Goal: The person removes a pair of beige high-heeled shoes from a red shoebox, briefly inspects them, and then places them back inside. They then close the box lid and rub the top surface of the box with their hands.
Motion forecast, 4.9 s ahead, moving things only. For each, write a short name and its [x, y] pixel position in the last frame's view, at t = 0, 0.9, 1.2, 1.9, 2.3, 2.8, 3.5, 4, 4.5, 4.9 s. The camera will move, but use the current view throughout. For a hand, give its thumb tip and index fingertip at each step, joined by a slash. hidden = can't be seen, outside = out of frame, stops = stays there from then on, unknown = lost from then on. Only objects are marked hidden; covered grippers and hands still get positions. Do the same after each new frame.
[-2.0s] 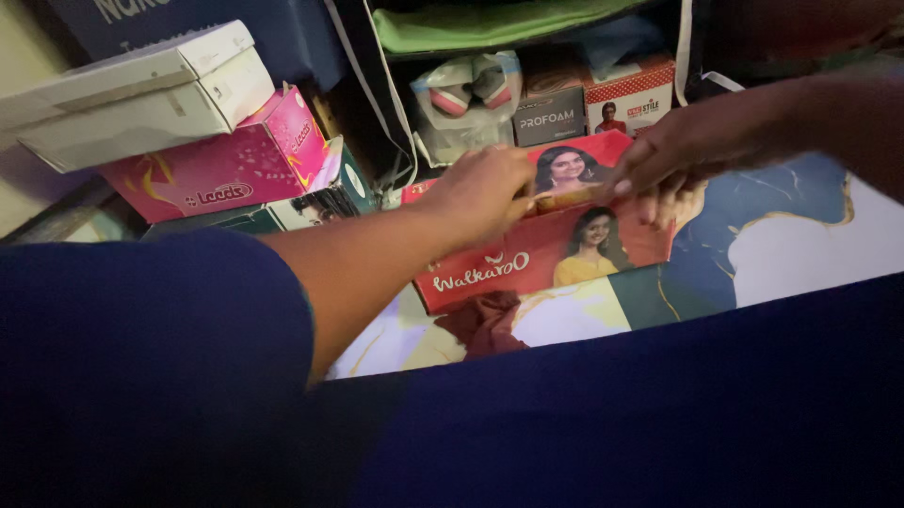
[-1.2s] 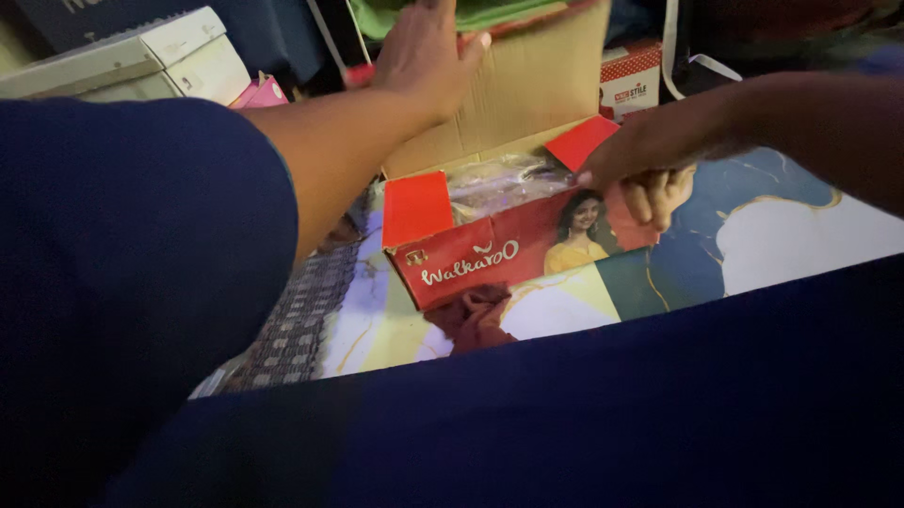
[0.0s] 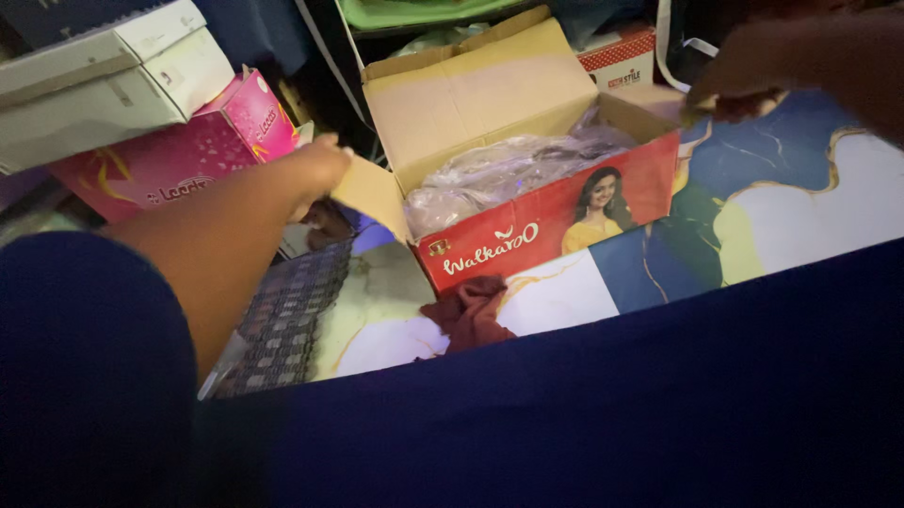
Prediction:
red Walkaroo shoebox: [534, 205] [540, 211] [543, 213] [539, 210] [542, 209] [547, 210] [555, 220] stops
beige high-heeled shoe: [506, 176] [506, 176] [506, 176] [529, 173] [546, 159] [538, 116] [457, 28] [388, 27] [447, 93] [496, 151]
clear plastic shoe bag: [508, 169] [508, 169] [509, 172] [532, 168] [549, 148] [552, 88] [492, 33] [393, 19] [461, 79] [503, 136]
left hand: [348, 154]/[337, 141] [465, 205]/[407, 175] [468, 209]/[404, 175] [470, 205]/[408, 174] [472, 210]/[406, 174] [476, 219]/[398, 168] outside/[457, 15] outside/[408, 17] [459, 67]/[464, 91] [481, 130]/[485, 137]
right hand: [699, 104]/[719, 113] [573, 183]/[570, 171] [570, 188]/[558, 179] [558, 132]/[564, 144] [563, 110]/[580, 126] [565, 15]/[564, 45] [571, 6]/[574, 29] outside [629, 125]/[606, 124] [580, 143]/[570, 137]

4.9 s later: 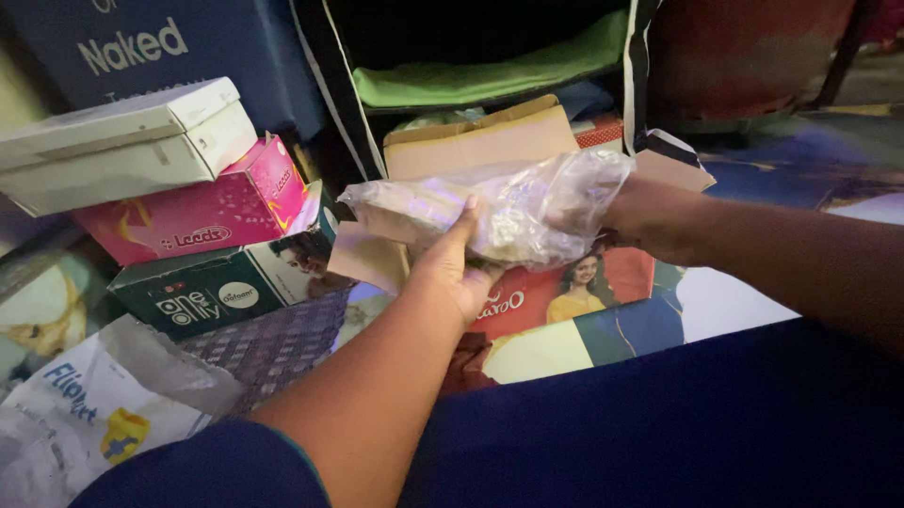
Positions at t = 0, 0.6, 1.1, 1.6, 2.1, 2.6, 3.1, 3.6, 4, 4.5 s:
beige high-heeled shoe: [487, 219] [567, 165] [645, 106] [583, 111] [543, 133] [600, 165] [608, 170] [594, 183] [592, 190] [558, 192]
clear plastic shoe bag: [494, 209] [492, 193] [466, 228] [597, 239] [580, 268] [558, 284] [546, 273] [549, 362] stops
left hand: [475, 200]/[477, 204] [338, 232]/[356, 236] [305, 174]/[362, 185] [488, 129]/[577, 182] [476, 152]/[553, 180] [565, 169]/[577, 204] [486, 247]/[494, 208] [576, 186]/[540, 206] [560, 207]/[541, 233] [511, 173]/[494, 177]
right hand: [556, 215]/[548, 209] [667, 139]/[649, 142] [767, 105]/[709, 127] [713, 91]/[657, 94] [696, 61]/[601, 117] [606, 128]/[566, 148] [615, 140]/[575, 141] [596, 159]/[578, 170] [593, 193]/[581, 183] [578, 139]/[545, 196]

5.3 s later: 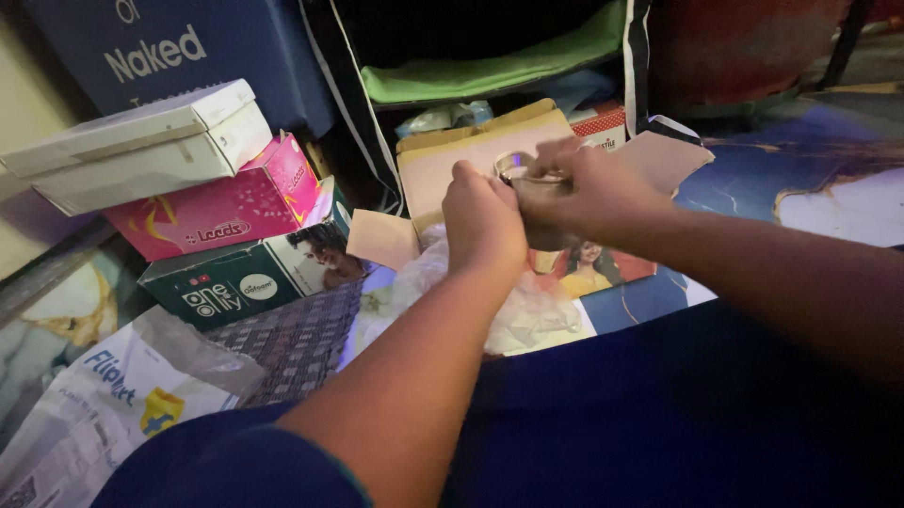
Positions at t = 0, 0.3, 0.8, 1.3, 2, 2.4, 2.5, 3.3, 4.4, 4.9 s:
beige high-heeled shoe: [534, 198] [543, 208] [541, 197] [546, 206] [557, 207] [553, 203] [554, 206] [655, 18] [598, 32] [578, 95]
clear plastic shoe bag: [516, 308] [516, 308] [516, 308] [516, 308] [516, 308] [516, 308] [516, 308] [441, 296] [380, 242] [400, 202]
left hand: [497, 177]/[482, 179] [516, 180]/[501, 183] [473, 199]/[463, 210] [526, 183]/[514, 176] [539, 195]/[539, 179] [540, 229]/[539, 196] [521, 241]/[504, 191] [413, 212]/[413, 203] [419, 47]/[416, 79] [502, 3]/[508, 31]
right hand: [525, 200]/[541, 182] [532, 199]/[535, 178] [547, 174]/[553, 193] [544, 181]/[535, 199] [557, 170]/[543, 194] [551, 186]/[556, 205] [547, 211]/[554, 215] [753, 7]/[658, 41] outside/[655, 12] [673, 22]/[575, 49]

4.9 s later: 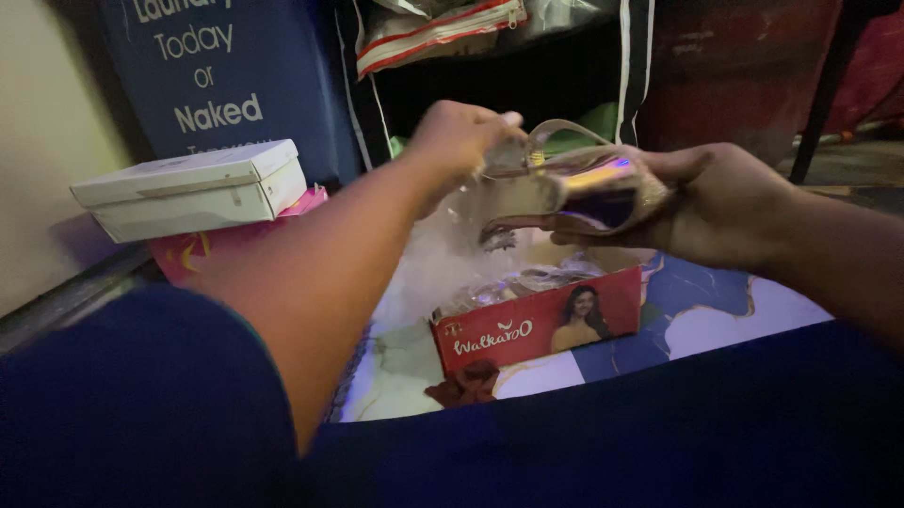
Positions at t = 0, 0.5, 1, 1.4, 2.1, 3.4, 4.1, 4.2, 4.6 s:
beige high-heeled shoe: [572, 190] [546, 239] [573, 177] [594, 192] [525, 209] [469, 232] [539, 262] [537, 260] [523, 263]
clear plastic shoe bag: [445, 254] [472, 231] [511, 168] [563, 207] [501, 205] [437, 213] [491, 243] [497, 248] [513, 267]
small crumpled plastic scrap: hidden hidden hidden hidden hidden hidden hidden [561, 156] [537, 142]
left hand: [517, 120]/[519, 138] [505, 136]/[509, 152] [484, 138]/[483, 147] [592, 135]/[592, 141] [495, 118]/[511, 120] [436, 208]/[455, 201] [495, 219]/[538, 234] [490, 216]/[541, 227] [468, 233]/[531, 266]
right hand: [638, 148]/[570, 159] [548, 239]/[537, 228] [604, 175]/[594, 174] [607, 195]/[593, 199] [542, 226]/[557, 212] [551, 245]/[532, 225] [516, 193]/[517, 179] [531, 191]/[531, 180] [554, 135]/[549, 141]

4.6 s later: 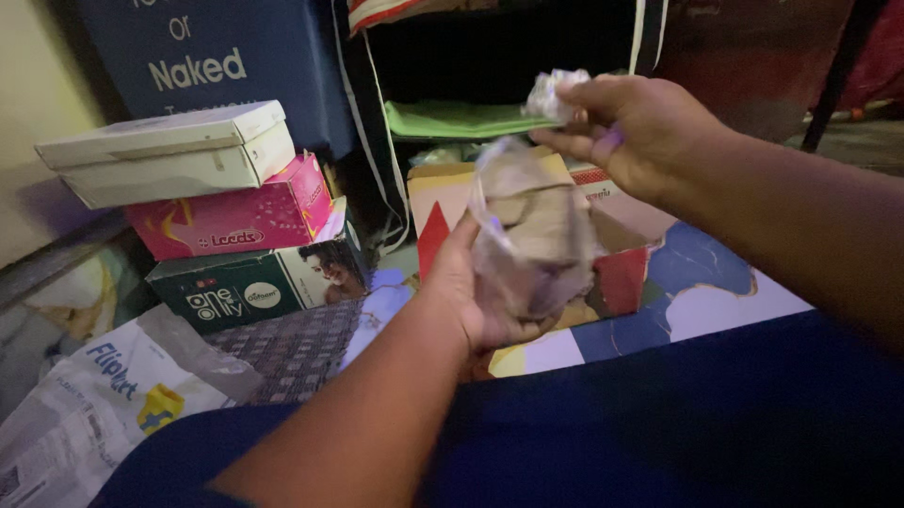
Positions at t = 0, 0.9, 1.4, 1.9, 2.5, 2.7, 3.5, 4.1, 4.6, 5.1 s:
beige high-heeled shoe: [534, 229] [485, 238] [486, 242] [499, 243] [471, 215] [494, 216] [444, 228] [521, 216] [552, 270] [619, 216]
clear plastic shoe bag: [530, 233] [476, 238] [479, 238] [501, 229] [477, 227] [496, 224] [454, 225] [515, 198] [553, 270] [627, 209]
small crumpled plastic scrap: [555, 93] [633, 82] [279, 380] stops
left hand: [476, 195]/[542, 232] [454, 211]/[507, 231] [455, 218]/[500, 233] [470, 205]/[514, 226] [438, 172]/[492, 175] [461, 164]/[500, 181] [446, 245]/[455, 248] [470, 227]/[494, 233] [512, 248]/[487, 227] [477, 225]/[470, 223]
right hand: [575, 86]/[567, 94] [649, 71]/[640, 59] [392, 92]/[365, 55] [516, 148]/[513, 140] [528, 230]/[514, 225] [540, 272]/[528, 287] [589, 227]/[587, 197] [582, 265]/[581, 210] [588, 320]/[570, 236] [575, 211]/[584, 141]

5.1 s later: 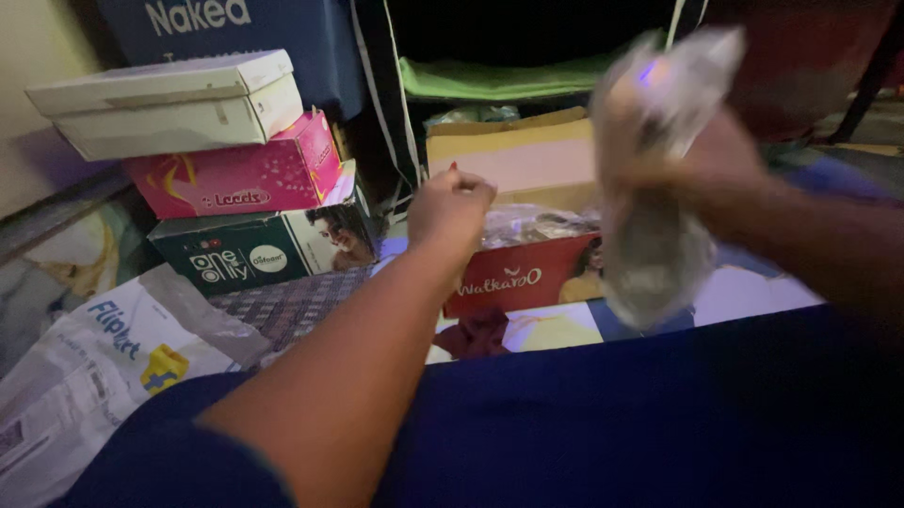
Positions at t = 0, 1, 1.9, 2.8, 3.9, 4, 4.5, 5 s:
red Walkaroo shoebox: [537, 258] [543, 271] [550, 273] [516, 271] [538, 268] [537, 267] [541, 266] [543, 257]
beige high-heeled shoe: [653, 183] [515, 239] [508, 237] [534, 239] [534, 239] [534, 239] hidden hidden
clear plastic shoe bag: [660, 176] [507, 235] [500, 232] [529, 238] [529, 238] [529, 238] hidden hidden
left hand: [492, 191]/[484, 190] [472, 257]/[445, 268] [459, 272]/[441, 284] [477, 276]/[458, 251] [433, 172]/[446, 188] [430, 165]/[456, 183] [446, 205]/[413, 208] [447, 254]/[439, 243]
right hand: [601, 178]/[616, 100] [520, 258]/[507, 221] [467, 272]/[472, 277] [545, 209]/[538, 200] [631, 245]/[646, 227] [632, 244]/[643, 231] [645, 236]/[667, 234] [646, 237]/[671, 239]

